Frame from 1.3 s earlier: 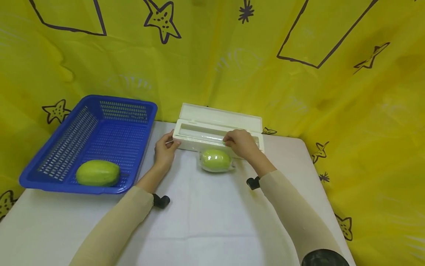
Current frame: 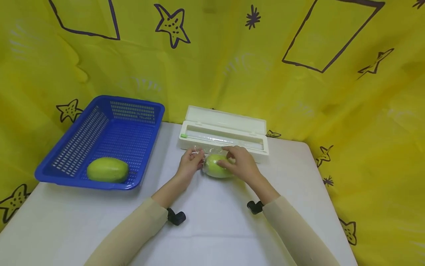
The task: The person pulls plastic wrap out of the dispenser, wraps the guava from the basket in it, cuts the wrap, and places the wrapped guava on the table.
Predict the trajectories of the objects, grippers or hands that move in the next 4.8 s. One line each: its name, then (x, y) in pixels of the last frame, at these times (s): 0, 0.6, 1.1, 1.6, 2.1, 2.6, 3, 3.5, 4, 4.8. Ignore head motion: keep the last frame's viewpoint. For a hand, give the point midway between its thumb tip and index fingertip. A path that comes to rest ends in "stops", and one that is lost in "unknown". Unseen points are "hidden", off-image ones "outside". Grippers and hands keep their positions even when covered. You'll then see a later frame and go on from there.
green guava: (216, 166) (221, 181) (222, 182) (221, 178) (223, 171) (218, 173) (221, 170) (215, 167) (218, 177) (220, 178)
left hand: (206, 150) (222, 167) (222, 179) (219, 173) (222, 169) (219, 168) (215, 160) (215, 162) (216, 152) (225, 166)
right hand: (222, 156) (232, 167) (233, 188) (231, 183) (220, 194) (223, 170) (221, 168) (217, 164) (227, 170) (223, 171)

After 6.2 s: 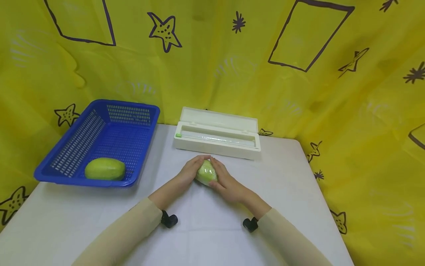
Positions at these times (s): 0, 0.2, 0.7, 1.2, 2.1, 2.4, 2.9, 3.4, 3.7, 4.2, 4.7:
green guava: (207, 172) (207, 176) (205, 181) (207, 184) (210, 186) (220, 183) (247, 178) (268, 178) (275, 175) (278, 174) (266, 174)
left hand: (210, 158) (206, 160) (205, 176) (209, 181) (206, 179) (218, 179) (242, 176) (265, 178) (272, 176) (274, 176) (255, 168)
right hand: (213, 170) (218, 175) (223, 177) (219, 179) (222, 185) (232, 182) (259, 177) (281, 177) (290, 174) (293, 172) (283, 169)

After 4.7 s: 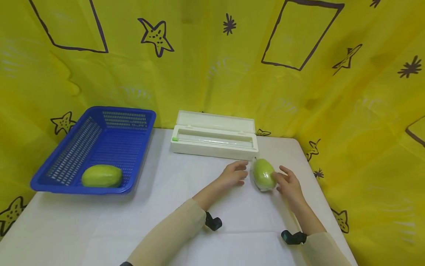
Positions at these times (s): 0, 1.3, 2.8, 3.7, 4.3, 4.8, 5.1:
green guava: (264, 174) (272, 173) (273, 171) (273, 165) (274, 161) stops
left hand: (252, 169) (261, 172) (171, 135) (190, 134) (191, 138) (189, 138) (193, 139)
right hand: (281, 169) (286, 168) (250, 144) (272, 159) (261, 145) (233, 139) (233, 140)

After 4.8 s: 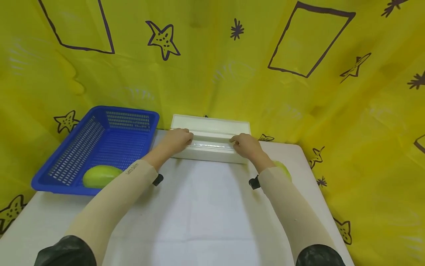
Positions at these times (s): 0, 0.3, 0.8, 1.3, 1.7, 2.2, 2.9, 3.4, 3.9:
left hand: (192, 141) (196, 142) (197, 143) (195, 139) (197, 142) (191, 141) (189, 136) (183, 134) (184, 129)
right hand: (236, 143) (236, 144) (236, 146) (236, 144) (239, 140) (242, 137) (245, 132) (246, 130) (249, 129)

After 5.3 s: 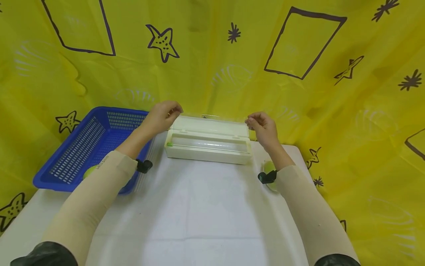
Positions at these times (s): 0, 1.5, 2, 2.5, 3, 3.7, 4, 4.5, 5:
clear plastic wrap sheet: (212, 130) (215, 120) (216, 116) (216, 113) (215, 112) (216, 114) (219, 140) (214, 174) (206, 190)
left hand: (183, 113) (182, 94) (181, 86) (180, 82) (177, 76) (177, 84) (184, 136) (189, 206) (168, 218)
right hand: (252, 118) (262, 102) (266, 96) (270, 91) (271, 88) (279, 93) (288, 125) (291, 178) (271, 217)

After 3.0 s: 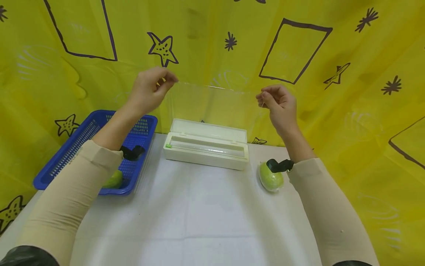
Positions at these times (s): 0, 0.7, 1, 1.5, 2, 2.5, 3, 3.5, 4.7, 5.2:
clear plastic wrap sheet: (213, 113) (215, 115) (218, 137) (212, 168) (205, 184) (202, 195) (202, 193) stops
left hand: (177, 80) (177, 88) (184, 136) (189, 203) (168, 216) (162, 226) (163, 234) (167, 213) (167, 142) (124, 145)
right hand: (266, 92) (273, 96) (282, 126) (285, 175) (267, 213) (248, 236) (234, 249) (235, 236) (249, 157) (217, 152)

